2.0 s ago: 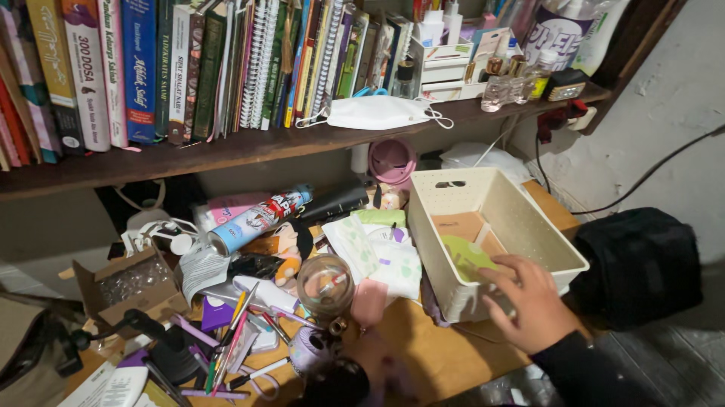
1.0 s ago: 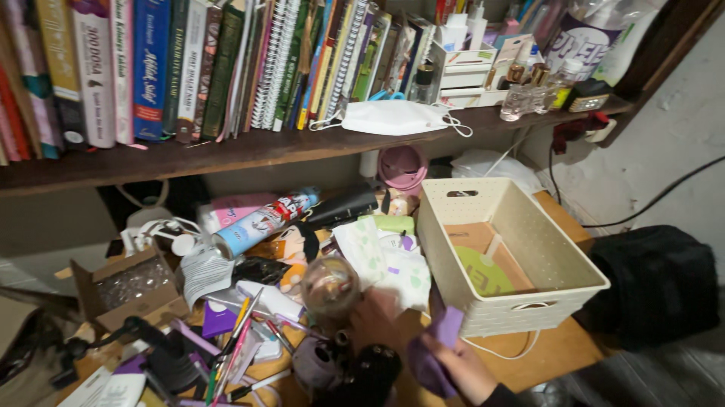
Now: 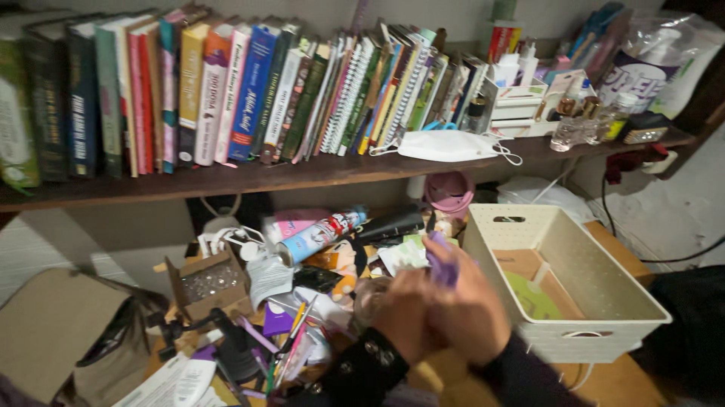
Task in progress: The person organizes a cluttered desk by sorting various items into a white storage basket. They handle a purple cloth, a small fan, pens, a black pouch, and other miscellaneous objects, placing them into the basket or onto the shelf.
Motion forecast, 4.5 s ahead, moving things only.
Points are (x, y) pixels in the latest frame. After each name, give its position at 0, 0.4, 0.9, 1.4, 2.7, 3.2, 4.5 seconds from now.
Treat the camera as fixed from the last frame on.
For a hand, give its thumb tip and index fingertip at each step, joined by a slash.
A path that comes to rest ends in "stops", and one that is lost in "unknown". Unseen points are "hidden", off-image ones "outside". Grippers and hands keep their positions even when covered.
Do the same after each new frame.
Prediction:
purple cloth: (442, 262) (439, 274) (403, 260) (414, 299) (572, 112) (541, 111) (457, 310)
pink perfume bottle: (403, 280) (381, 254) (377, 297) (393, 279) (539, 110) (520, 111) (510, 135)
white face mask: (446, 146) (446, 146) (446, 146) (446, 146) (446, 146) (410, 147) (416, 156)
clear glass jar: (369, 301) (369, 301) (369, 301) (369, 301) hidden hidden (379, 277)
left hand: (449, 318)/(440, 272) (394, 250)/(384, 233) (368, 261)/(394, 261) (365, 262)/(384, 245) (511, 114)/(523, 92) (473, 128)/(475, 121) (360, 291)/(362, 290)
right hand: (439, 269)/(429, 246) (427, 279)/(414, 252) (398, 271)/(381, 245) (419, 259)/(383, 264) (516, 127)/(559, 107) (508, 126)/(545, 106) (467, 308)/(453, 298)

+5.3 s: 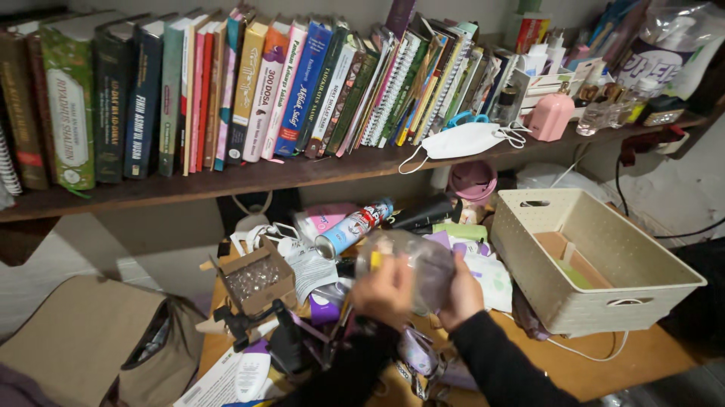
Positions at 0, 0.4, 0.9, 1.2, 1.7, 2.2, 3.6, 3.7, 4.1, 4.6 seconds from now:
purple cloth: (436, 271) (444, 275) (453, 279) (440, 276) (447, 327) (461, 275) (552, 282) (551, 278) (540, 294) (535, 294)
clear glass jar: (406, 269) (423, 278) (426, 272) (461, 280) (414, 268) (457, 285) (505, 302) (506, 300) (506, 322) (501, 320)
left hand: (405, 254)/(398, 271) (459, 303)/(440, 310) (465, 298)/(445, 309) (499, 306)/(473, 317) (451, 283)/(432, 297) (496, 314)/(472, 324) (476, 340)/(468, 315) (458, 319)/(453, 302) (449, 357)/(443, 338) (431, 350)/(434, 338)
right hand: (454, 253)/(433, 247) (431, 292)/(421, 290) (467, 283)/(446, 280) (488, 279)/(456, 269) (469, 299)/(443, 299) (505, 282)/(461, 292) (541, 301)/(541, 278) (543, 300)/(542, 278) (531, 311)/(537, 301) (524, 309)/(534, 299)

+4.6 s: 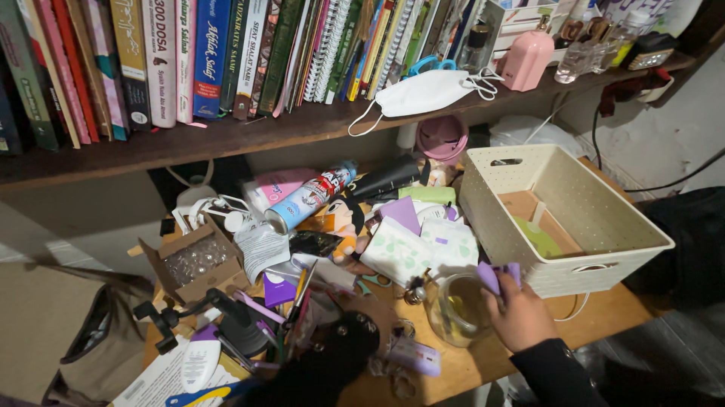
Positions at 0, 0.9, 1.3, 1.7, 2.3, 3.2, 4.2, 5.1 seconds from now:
purple cloth: (498, 277) (491, 219) (518, 196) (515, 229) (541, 220) (422, 295) (409, 244) (352, 342)
clear glass jar: (461, 308) (462, 330) stops
gold perfume cap: (416, 292) (454, 201) (520, 29) outside outside (553, 12) stops
small purple handheld fan: (408, 355) hidden hidden hidden hidden (404, 379) (364, 336) (345, 290)
left hand: (386, 341)/(391, 326) (465, 220)/(452, 206) (547, 46)/(528, 32) outside (590, 33)/outside (391, 359)/(394, 334) (368, 360)/(353, 304) (330, 259)/(354, 262)
right hand: (486, 294)/(498, 282) (488, 232)/(484, 217) (524, 202)/(518, 194) (514, 234)/(512, 222) (546, 227)/(539, 216) (427, 304)/(431, 266) (423, 252)/(410, 226) (385, 366)/(358, 339)

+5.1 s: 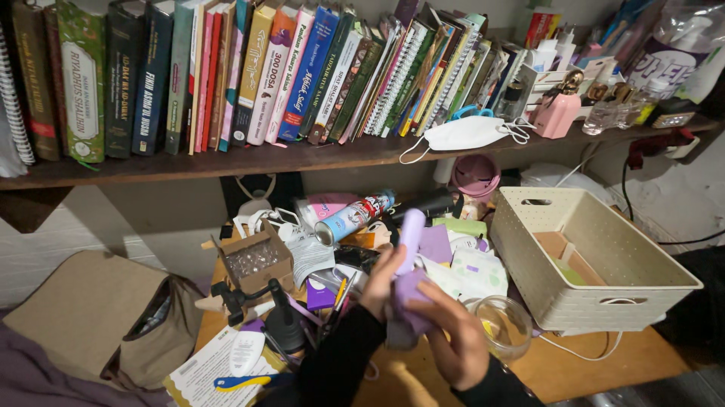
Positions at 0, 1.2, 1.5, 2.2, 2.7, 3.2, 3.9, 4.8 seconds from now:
purple cloth: (412, 301) (515, 225) (403, 255) (408, 261) (440, 256) (476, 215) (587, 213) (717, 258)
small purple handheld fan: (406, 266) (385, 227) (389, 210) (388, 220) (393, 231) (446, 255) (522, 204) (641, 219)
left hand: (392, 245)/(409, 251) (347, 197)/(393, 184) (361, 187)/(401, 189) (364, 201)/(400, 209) (388, 207)/(389, 201) (455, 270)/(439, 216) (483, 272)/(479, 263) (632, 194)/(593, 185)
right hand: (436, 323)/(417, 297) (513, 244)/(516, 225) (414, 291)/(392, 270) (417, 291)/(402, 261) (450, 265)/(444, 241) (458, 210)/(474, 192) (576, 195)/(558, 190) (701, 236)/(689, 230)

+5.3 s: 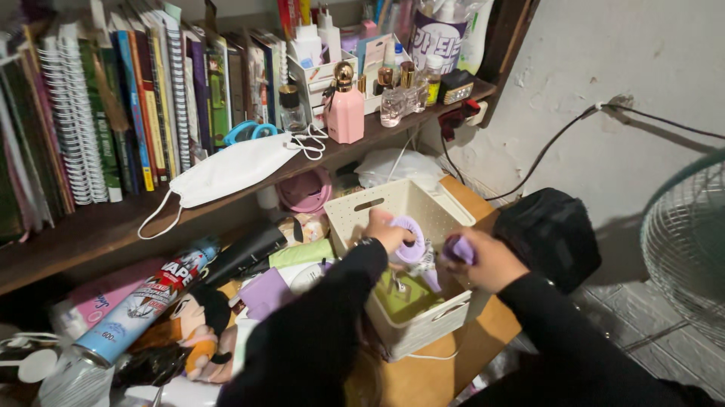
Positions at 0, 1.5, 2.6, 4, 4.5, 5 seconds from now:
purple cloth: (459, 250) outside outside outside outside outside
small purple handheld fan: (415, 251) (403, 329) stops
bunch of purple and dark pens: hidden hidden (293, 403) outside outside outside
left hand: (411, 240)/(387, 221) outside outside outside outside outside
right hand: (449, 265)/(450, 242) outside outside outside outside/(274, 406) outside

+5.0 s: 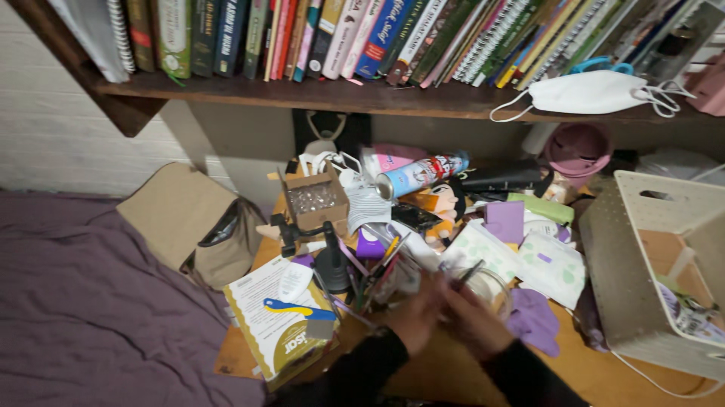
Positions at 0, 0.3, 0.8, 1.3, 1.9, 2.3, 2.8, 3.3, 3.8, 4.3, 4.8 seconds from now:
bunch of purple and dark pens: (460, 280) (439, 286) (437, 292) (446, 292) (453, 271) (506, 265) (525, 254) (472, 284) (480, 295) (475, 291) hidden
bunch of yellow and multicolored pens: (384, 260) (378, 258) (387, 253) (367, 246) (437, 275) hidden hidden hidden hidden hidden hidden
left hand: (436, 297)/(437, 283) (394, 288)/(402, 287) (388, 271)/(380, 261) (375, 250)/(379, 255) (440, 291)/(431, 268) (457, 305)/(457, 267) (370, 271)/(369, 266) (382, 305)/(385, 303) (414, 269)/(412, 261) (465, 277)/(473, 258) (338, 298)/(342, 295)
right hand: (453, 286)/(438, 281) (438, 275)/(421, 277) (436, 283)/(423, 277) (445, 285)/(432, 279) (451, 276)/(426, 275) (489, 264)/(473, 285) (502, 248)/(505, 256) (458, 281)/(467, 274) (505, 270)/(506, 258) (481, 288)/(485, 275) (445, 296)/(441, 271)

